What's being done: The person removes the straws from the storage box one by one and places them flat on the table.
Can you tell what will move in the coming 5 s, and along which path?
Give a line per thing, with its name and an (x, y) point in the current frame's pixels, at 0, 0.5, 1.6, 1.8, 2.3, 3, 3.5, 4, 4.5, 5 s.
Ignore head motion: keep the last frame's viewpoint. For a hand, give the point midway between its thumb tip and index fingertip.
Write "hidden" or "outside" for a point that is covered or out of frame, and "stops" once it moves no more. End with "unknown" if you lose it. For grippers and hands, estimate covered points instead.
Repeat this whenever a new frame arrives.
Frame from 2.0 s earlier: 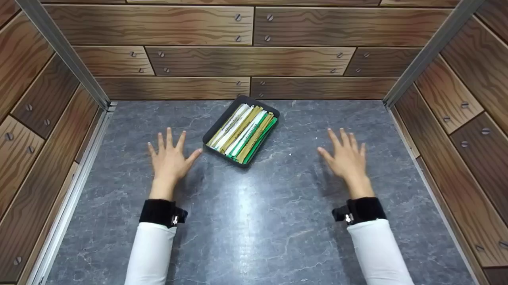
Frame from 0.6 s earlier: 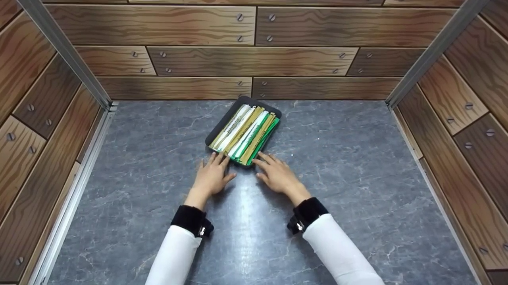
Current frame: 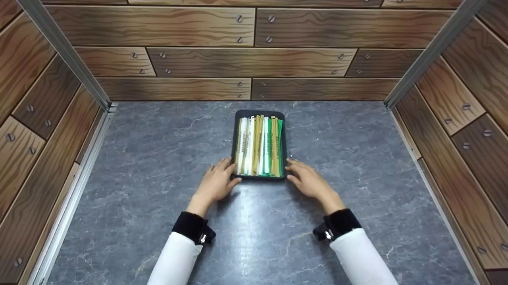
black plastic storage tray: (260, 145) (265, 159) (268, 167) stops
gold paper-wrapped straw: hidden hidden (282, 165) (282, 165) (284, 165) (287, 165) (332, 163) (354, 169) (358, 170) (359, 171)
left hand: (246, 174) (241, 164) (247, 169) stops
right hand: (292, 175) (300, 191) (286, 173) (286, 170) (284, 173) (295, 169) (340, 170) (360, 174) (363, 176) (355, 171)

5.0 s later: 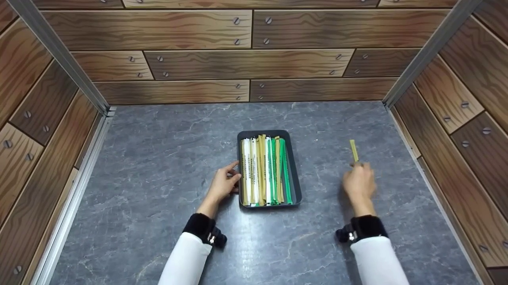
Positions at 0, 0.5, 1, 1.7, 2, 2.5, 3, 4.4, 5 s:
gold paper-wrapped straw: (279, 169) (279, 169) (279, 169) (279, 168) (279, 168) (285, 158) (321, 161) (356, 171) (358, 172)
right hand: (355, 171) (298, 171) (288, 175) (284, 177) (284, 175) (293, 166) (329, 169) (363, 179) (358, 176)

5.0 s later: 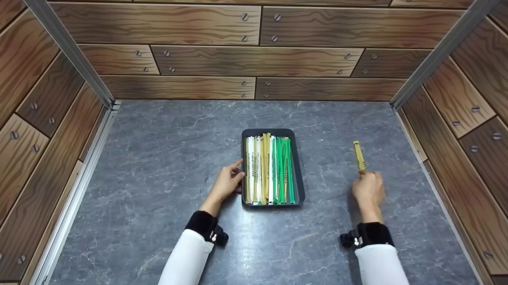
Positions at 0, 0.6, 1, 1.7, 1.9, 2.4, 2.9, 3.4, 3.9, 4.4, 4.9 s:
white paper-wrapped straw: hidden (274, 169) (274, 169) (276, 169) (276, 169) (277, 168) (281, 165) (309, 156) (344, 168) (355, 173) (357, 174)
right hand: (363, 178) (290, 170) (280, 176) (282, 176) (284, 176) (286, 174) (290, 172) (317, 168) (352, 175) (363, 181) (364, 186)

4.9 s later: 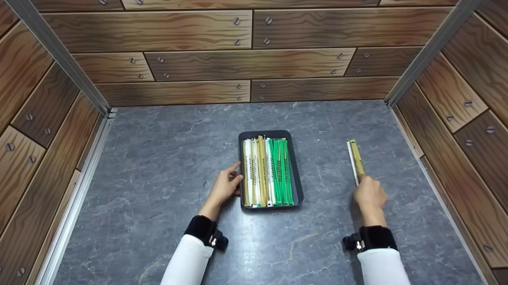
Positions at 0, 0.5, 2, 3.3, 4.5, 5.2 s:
gold paper-wrapped straw: hidden hidden (269, 170) (293, 163) (348, 174) (352, 173)
right hand: (362, 184) (345, 175) (275, 181) (303, 175) (357, 185) (324, 177)

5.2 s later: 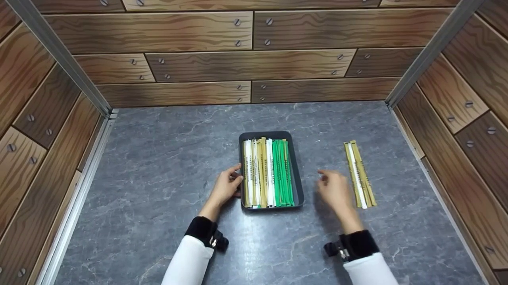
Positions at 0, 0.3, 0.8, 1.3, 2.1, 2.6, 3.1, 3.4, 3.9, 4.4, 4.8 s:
green paper-wrapped straw: hidden hidden (282, 172) (281, 171) (283, 169) (284, 165) (302, 160) (335, 162) (371, 171) stops
right hand: (324, 178) (295, 181) (288, 182) (285, 182) (286, 182) (289, 179) (311, 173) (344, 174) (376, 181) (377, 187) (374, 178)

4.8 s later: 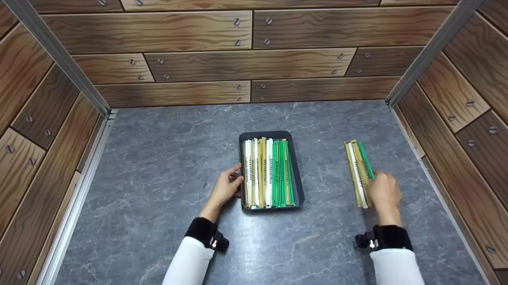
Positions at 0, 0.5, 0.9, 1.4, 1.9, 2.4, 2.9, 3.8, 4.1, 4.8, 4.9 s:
white paper-wrapped straw: (268, 173) (268, 173) (268, 173) (268, 173) (270, 172) (272, 172) (289, 163) (340, 174) (346, 175) stops
right hand: (375, 177) (326, 174) (290, 178) (275, 182) (275, 183) (282, 181) (300, 176) (349, 183) stops

